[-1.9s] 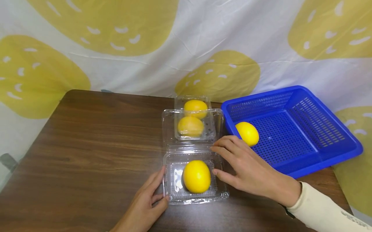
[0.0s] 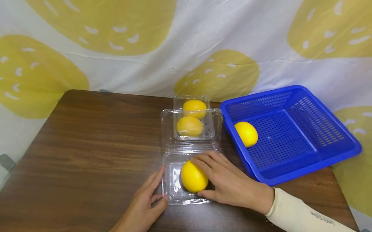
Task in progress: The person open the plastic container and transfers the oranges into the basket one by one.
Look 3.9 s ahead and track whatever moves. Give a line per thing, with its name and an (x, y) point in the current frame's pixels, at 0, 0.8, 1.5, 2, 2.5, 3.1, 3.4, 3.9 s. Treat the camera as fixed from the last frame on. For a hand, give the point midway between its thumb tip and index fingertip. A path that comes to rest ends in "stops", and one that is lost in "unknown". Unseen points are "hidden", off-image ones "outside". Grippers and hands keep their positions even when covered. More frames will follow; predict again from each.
yellow orange: (195, 176) (196, 175) (204, 168) (212, 159) (220, 150) (233, 137) (237, 134) hidden
right hand: (195, 173) (196, 172) (204, 165) (212, 158) (220, 149) (232, 136) (236, 134) unknown

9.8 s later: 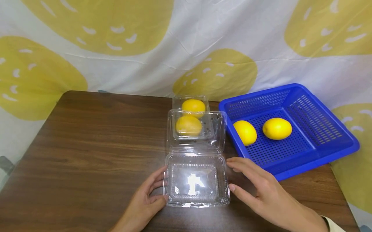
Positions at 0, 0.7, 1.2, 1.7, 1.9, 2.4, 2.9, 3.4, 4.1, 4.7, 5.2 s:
open clear plastic clamshell container: (196, 159) (196, 159) (196, 159) (193, 161) (190, 161) (180, 163) (168, 162) (159, 159) (146, 157) (135, 157) (129, 151)
left hand: (171, 178) (171, 178) (171, 178) (169, 180) (165, 180) (155, 183) (146, 182) (137, 181) (125, 181) (114, 178) (110, 170)
right hand: (227, 172) (225, 174) (225, 175) (222, 179) (219, 180) (209, 180) (199, 177) (191, 173) (179, 169) (167, 163) (161, 155)

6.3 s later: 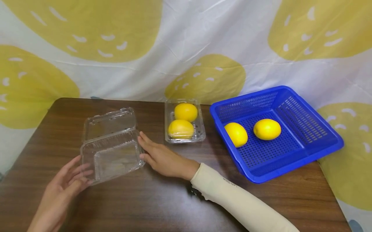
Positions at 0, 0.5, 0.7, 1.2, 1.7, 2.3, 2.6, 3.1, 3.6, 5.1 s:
open clear plastic clamshell container: (112, 144) (109, 140) (109, 139) (106, 132) stops
closed clear plastic container with two oranges: (184, 121) (184, 121) (184, 121) (184, 121) (184, 121) (184, 121) (184, 121) (184, 121) (184, 121) (180, 129)
left hand: (92, 164) (90, 159) (87, 162) (102, 178) (123, 174) (146, 163) (154, 157) (163, 151) (167, 142) (167, 138)
right hand: (144, 144) (142, 139) (145, 139) (170, 155) (188, 156) (203, 151) (206, 145) (204, 139) (204, 134) (194, 145)

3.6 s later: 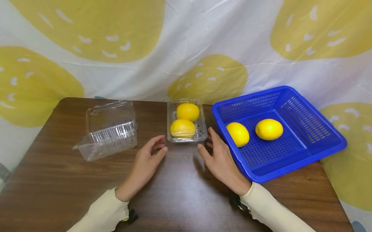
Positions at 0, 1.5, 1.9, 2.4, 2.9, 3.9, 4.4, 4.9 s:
closed clear plastic container with two oranges: (186, 121) (182, 128) (181, 136) (181, 146) (179, 156) (176, 163) stops
left hand: (169, 141) (169, 137) (165, 138) (163, 138) (164, 141) (163, 145) (168, 148) (177, 154)
right hand: (205, 134) (196, 145) (191, 158) (183, 172) (171, 185) (168, 193) (185, 191) (204, 185)

